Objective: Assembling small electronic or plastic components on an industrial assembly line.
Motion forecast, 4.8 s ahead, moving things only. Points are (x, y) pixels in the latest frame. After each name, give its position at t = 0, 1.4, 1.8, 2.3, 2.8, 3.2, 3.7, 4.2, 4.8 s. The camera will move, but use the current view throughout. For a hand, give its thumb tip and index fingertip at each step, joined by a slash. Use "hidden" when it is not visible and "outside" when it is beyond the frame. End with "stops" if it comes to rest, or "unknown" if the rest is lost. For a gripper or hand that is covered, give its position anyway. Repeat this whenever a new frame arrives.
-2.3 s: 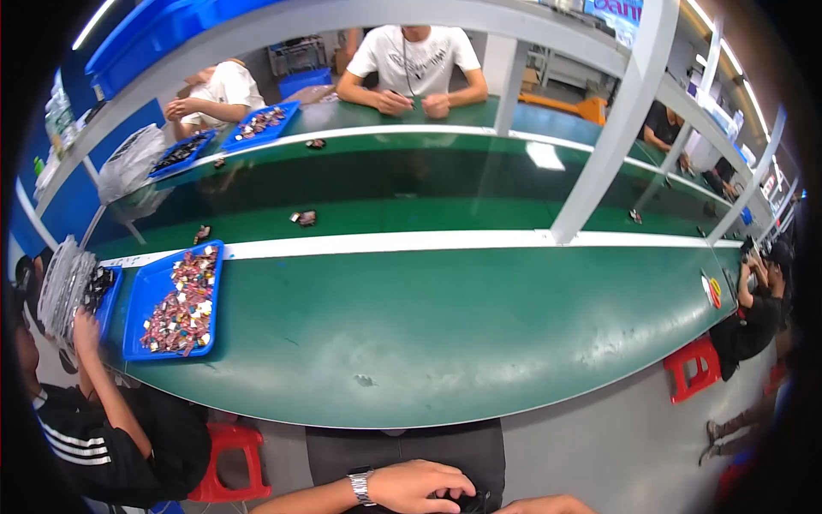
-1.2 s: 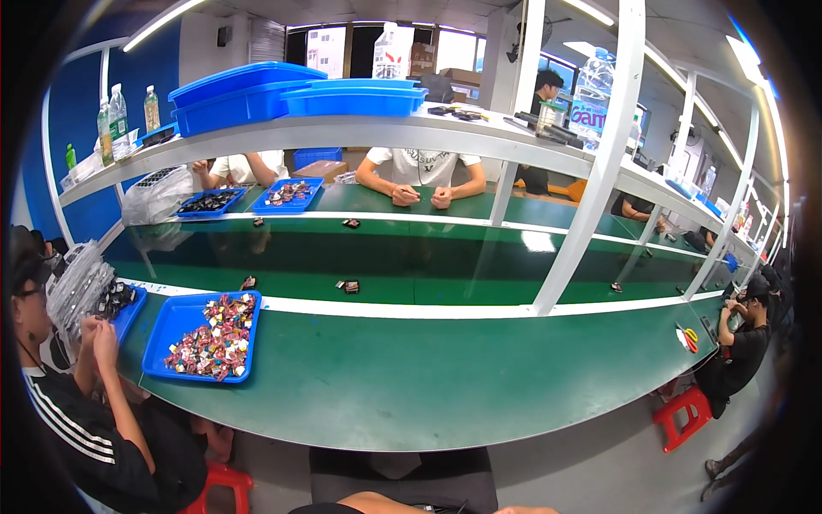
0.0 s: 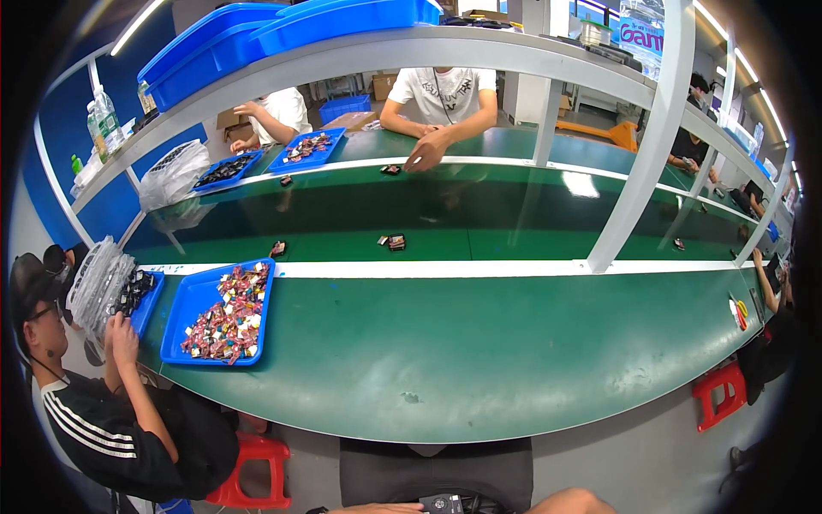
small black housing with red circuit board: (396, 242) (396, 242) (396, 242) (396, 242) (396, 242) (453, 240) (428, 312) (460, 294) (435, 301)
left hand: outside outside outside outside (419, 279)/(425, 279) (405, 273)/(410, 272) (436, 303)/(450, 305) (432, 303)/(439, 291) (441, 317)/(453, 297)

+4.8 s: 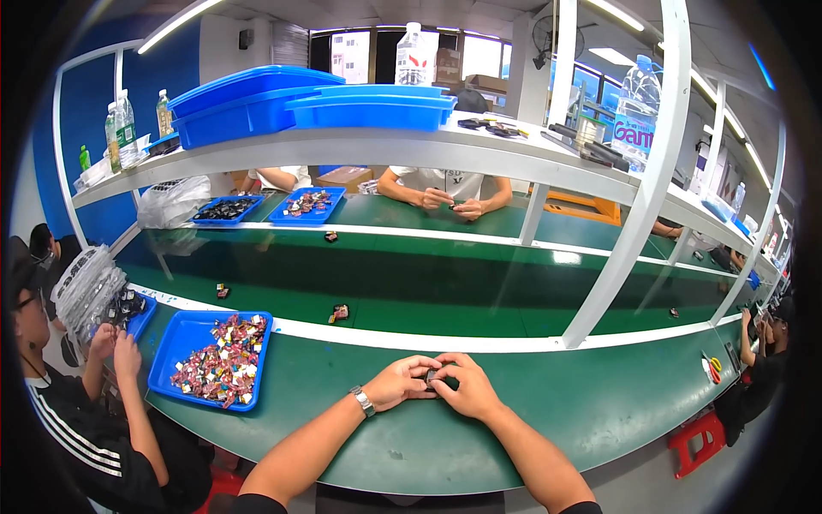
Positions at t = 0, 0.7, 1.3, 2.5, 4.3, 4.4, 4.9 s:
small black housing with red circuit board: (433, 378) (448, 373) (447, 369) (389, 386) (457, 358) stops
left hand: (427, 384)/(439, 366) (426, 374)/(436, 365) (425, 372)/(434, 362) (436, 370)/(446, 358) (423, 368)/(433, 358) stops

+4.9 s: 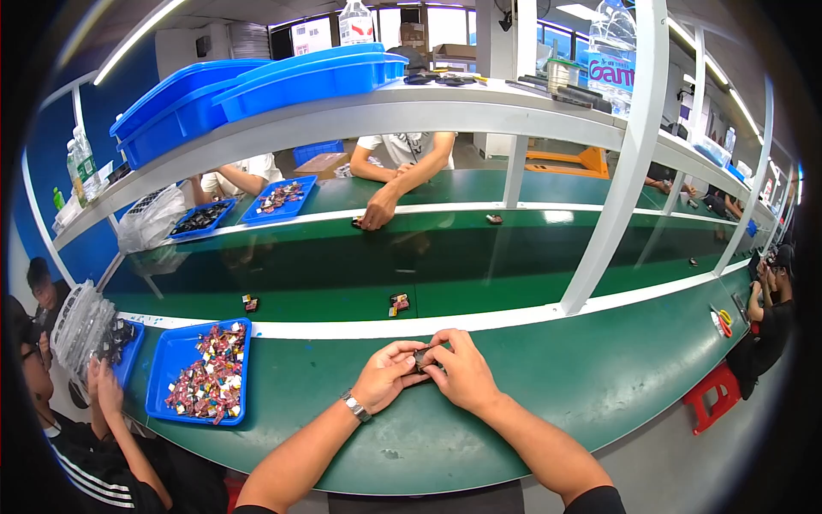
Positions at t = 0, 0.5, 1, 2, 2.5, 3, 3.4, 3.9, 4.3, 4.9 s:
small black housing with red circuit board: (423, 359) (423, 358) (422, 360) (421, 357) (422, 357) (418, 359) (420, 360) (466, 335) (497, 330) (539, 321)
small black housing with red circuit board: (399, 303) (399, 303) (399, 303) (399, 303) (399, 303) (399, 303) (399, 303) (399, 303) (399, 303) (431, 339)
left hand: (412, 359)/(421, 346) (410, 356)/(420, 345) (407, 354)/(417, 347) (406, 357)/(415, 347) (406, 356)/(415, 347) (405, 355)/(415, 346) (407, 355)/(414, 345) (409, 355)/(415, 347) (418, 360)/(424, 358) (404, 343)/(420, 348)
right hand: (430, 369)/(430, 361) (428, 371)/(427, 362) (422, 370)/(418, 359) (421, 368)/(416, 358) (422, 369)/(414, 358) (427, 363)/(426, 353) (428, 364)/(428, 357) (472, 330)/(473, 327) (511, 308)/(526, 292) (449, 337)/(461, 305)

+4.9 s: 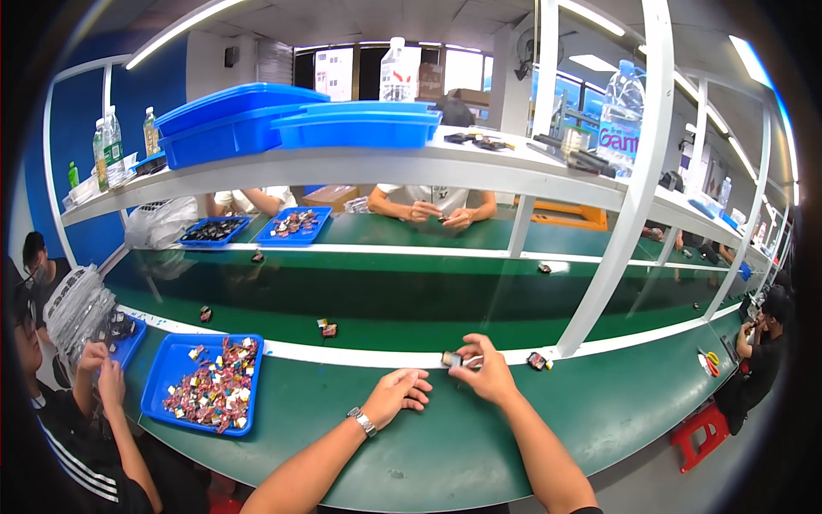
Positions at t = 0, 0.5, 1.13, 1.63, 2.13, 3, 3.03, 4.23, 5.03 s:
small black housing with red circuit board: (462, 361) (441, 376) (442, 371) (450, 370) (458, 374) (470, 370) (472, 369) (494, 371) (499, 371)
left hand: (415, 373)/(427, 379) (414, 380)/(424, 376) (414, 384)/(416, 365) (421, 392)/(424, 373) (426, 392)/(429, 385) (422, 387)/(424, 372) (421, 387)/(424, 371) (414, 385)/(421, 373) (413, 386)/(421, 377)
right hand: (455, 371)/(469, 342) (467, 397)/(451, 379) (447, 388)/(441, 385) (439, 391)/(437, 387) (436, 396)/(431, 393) (433, 395)/(435, 387) (433, 395)/(435, 388) (424, 393)/(424, 385) (425, 397)/(422, 387)

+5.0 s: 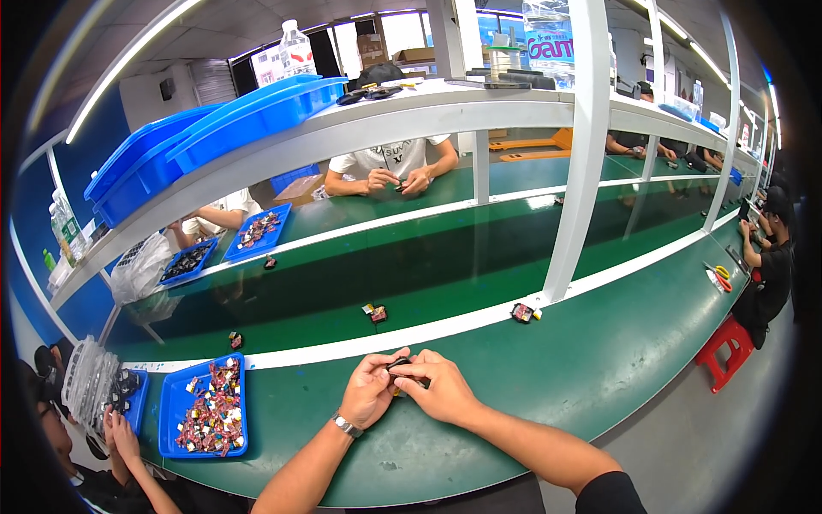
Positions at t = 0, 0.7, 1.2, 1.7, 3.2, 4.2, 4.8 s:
right hand: (401, 381)/(396, 371) (402, 381)/(395, 369) (406, 372)/(405, 363) (411, 370)/(410, 363) (421, 366)/(419, 358) stops

